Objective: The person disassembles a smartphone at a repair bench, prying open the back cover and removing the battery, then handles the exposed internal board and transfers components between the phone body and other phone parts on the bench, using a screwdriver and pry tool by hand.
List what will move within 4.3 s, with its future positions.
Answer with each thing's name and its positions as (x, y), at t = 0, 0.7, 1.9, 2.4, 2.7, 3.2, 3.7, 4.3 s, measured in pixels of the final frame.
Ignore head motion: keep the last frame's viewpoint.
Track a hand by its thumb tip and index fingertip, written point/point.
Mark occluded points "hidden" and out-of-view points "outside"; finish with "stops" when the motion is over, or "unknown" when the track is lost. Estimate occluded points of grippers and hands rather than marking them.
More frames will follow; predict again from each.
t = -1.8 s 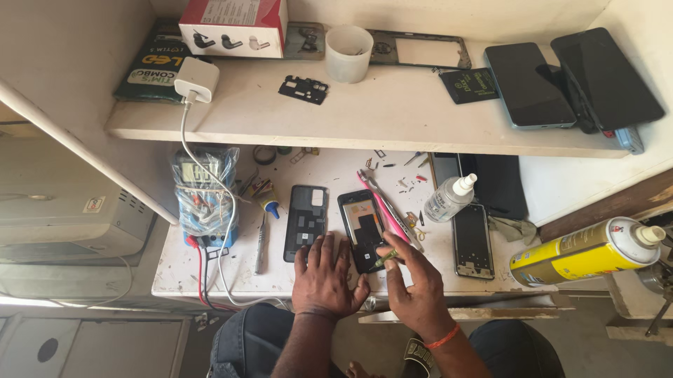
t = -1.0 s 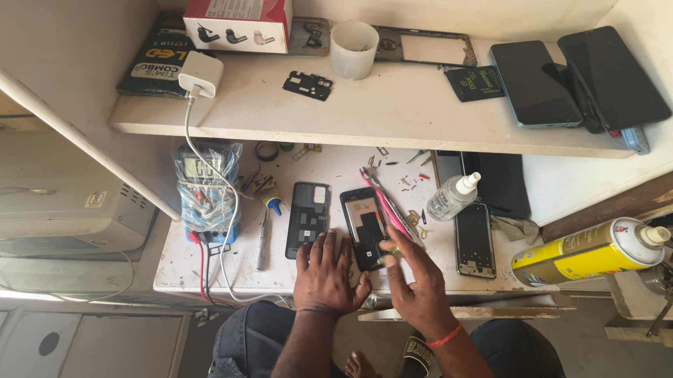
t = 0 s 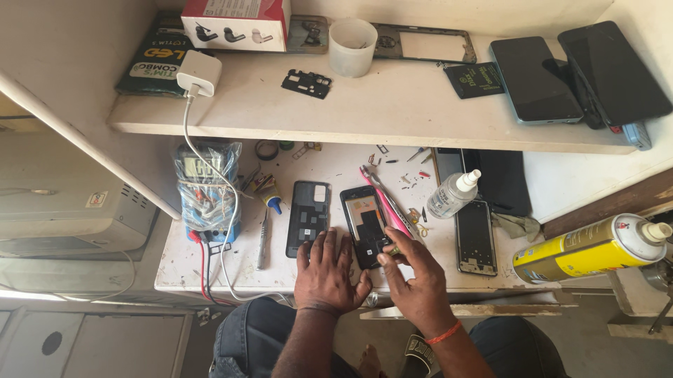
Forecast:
yellow-green screwdriver: (391, 250) (393, 248) (399, 251) (400, 252) (403, 255) (422, 261) (415, 246) (396, 235)
left hand: (366, 273)/(345, 232) (367, 274)/(346, 233) (366, 275)/(342, 230) (367, 275)/(343, 231) (366, 275)/(344, 231) (364, 274)/(345, 232) (365, 274)/(345, 232) (367, 272)/(359, 231)
right hand: (382, 257)/(389, 226) (381, 261)/(393, 227) (392, 252)/(405, 219) (397, 259)/(412, 223) (398, 261)/(413, 224) (418, 265)/(428, 248) (410, 246)/(411, 240) (397, 240)/(397, 232)

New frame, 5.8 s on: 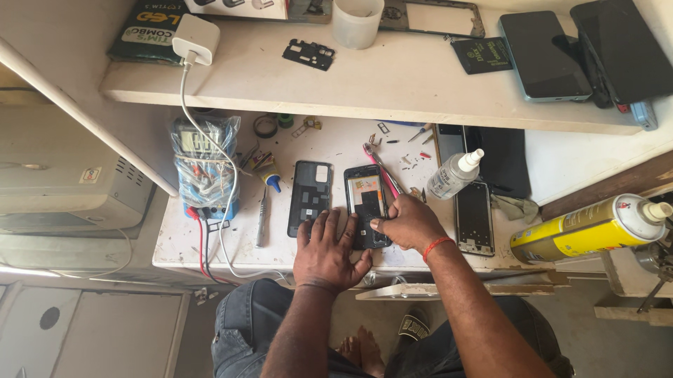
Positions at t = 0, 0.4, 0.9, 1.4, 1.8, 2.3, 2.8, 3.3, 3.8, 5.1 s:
right hand: (372, 223)/(393, 220) (371, 222)/(392, 217) (367, 230)/(393, 214) (369, 227)/(394, 208) (370, 229)/(393, 210) (363, 226)/(385, 213) (364, 234)/(381, 253) (368, 231)/(380, 251) (367, 230)/(378, 255) (375, 237)/(382, 235)

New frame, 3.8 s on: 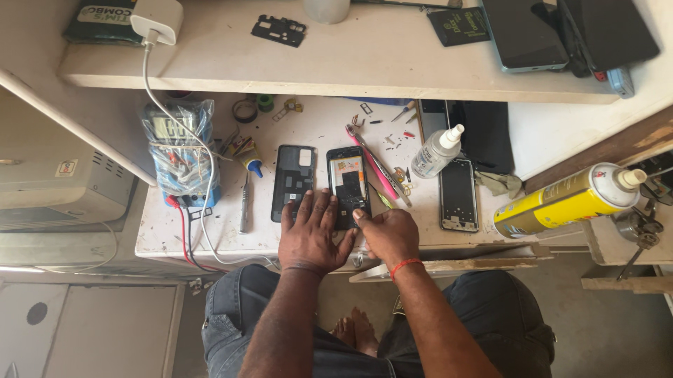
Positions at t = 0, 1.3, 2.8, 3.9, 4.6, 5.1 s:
smartphone body with battery: (348, 184) (347, 186) (347, 183) (348, 172) stops
black phone midframe: (352, 202) (351, 205) (354, 201) (360, 188) (347, 174) (349, 179)
right hand: (355, 212)/(367, 237) (364, 220)/(371, 217) (368, 206)/(377, 223) (374, 195)/(388, 190) (387, 185)/(402, 176) (384, 189)/(399, 180)

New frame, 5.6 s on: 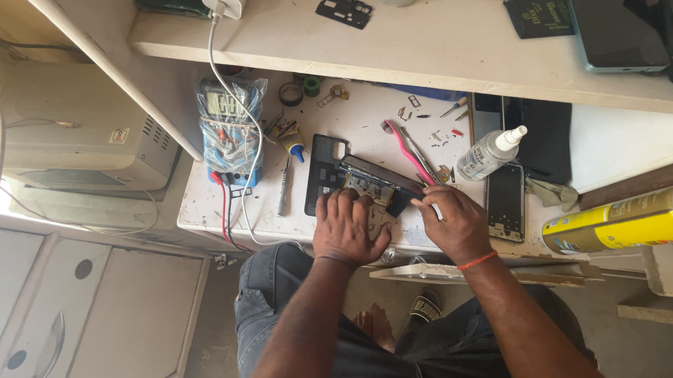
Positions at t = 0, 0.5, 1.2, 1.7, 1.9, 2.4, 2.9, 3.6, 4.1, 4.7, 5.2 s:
black phone midframe: (386, 189) (391, 194) (390, 189) (391, 187) (392, 187) (390, 186) (389, 185) (391, 198) (393, 206) (394, 201) (392, 193)
left hand: (386, 227)/(366, 197) (382, 192)/(390, 152) (372, 173)/(369, 172) (381, 167)/(373, 165) (380, 167)/(372, 165) (380, 166)/(372, 164) (379, 167)/(371, 164) (393, 178)/(373, 175) (384, 199)/(372, 183) (384, 188)/(370, 178) (391, 177)/(369, 174)
right hand: (418, 200)/(428, 200) (418, 199)/(425, 197) (411, 185)/(432, 186) (409, 181)/(433, 181) (411, 179)/(430, 182) (412, 185)/(431, 185) (410, 189)/(425, 184) (412, 197)/(427, 187) (413, 212)/(417, 210) stops

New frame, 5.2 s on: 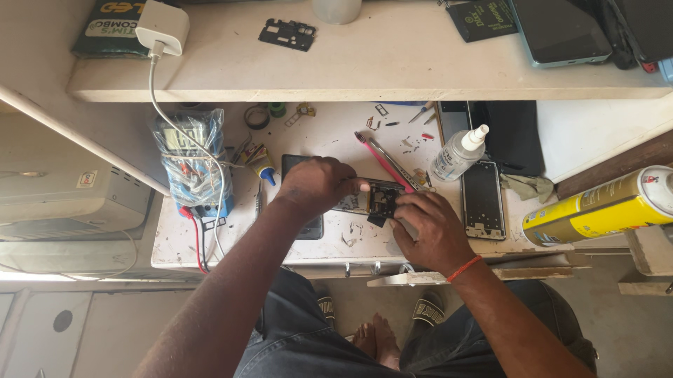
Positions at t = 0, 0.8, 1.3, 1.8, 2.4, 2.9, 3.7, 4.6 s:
smartphone body with battery: (370, 184) (367, 186) (365, 186) (367, 186) (368, 176) (351, 143) (359, 189) (355, 188)
black phone midframe: (375, 202) (365, 205) (364, 205) (365, 207) (365, 196) (361, 190) (331, 173) (331, 173)
left hand: (369, 187)/(349, 186) (354, 224)/(356, 182) (349, 212)/(360, 179) (350, 214)/(365, 182) (347, 185)/(359, 173) (328, 153)/(339, 133) (337, 178)/(342, 177) (342, 186)/(351, 178)
right hand: (393, 223)/(396, 215) (382, 228)/(376, 209) (379, 226)/(373, 211) (380, 226)/(372, 211) (379, 223)/(378, 210) (381, 221)/(378, 207) (368, 230)/(372, 205) (367, 238)/(367, 217)

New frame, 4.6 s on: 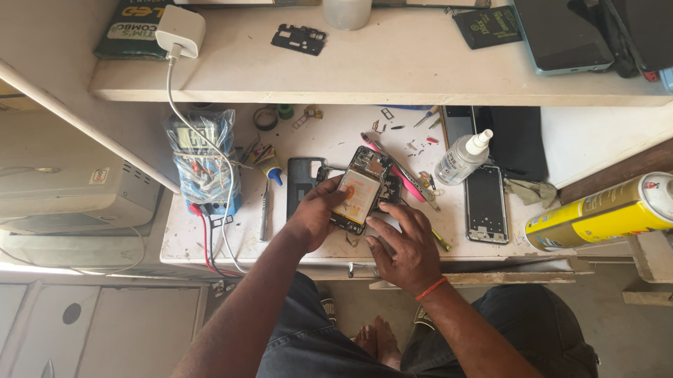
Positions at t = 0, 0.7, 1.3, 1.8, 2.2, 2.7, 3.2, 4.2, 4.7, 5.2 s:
left hand: (347, 188)/(355, 180) (357, 206)/(362, 184) (362, 217)/(361, 196) (361, 217)/(360, 196) (361, 217)/(360, 197) (362, 217)/(363, 196) (364, 217)/(366, 193) (363, 215)/(366, 194) (346, 190)/(357, 190) (348, 196)/(355, 195)
right hand: (371, 239)/(371, 219) (368, 240)/(371, 211) (367, 236)/(384, 210) (367, 237)/(384, 213) (367, 237)/(383, 214) (395, 203)/(400, 192) (385, 195)/(390, 184) (388, 192)/(400, 179) (356, 212)/(378, 186) (352, 215)/(373, 182)

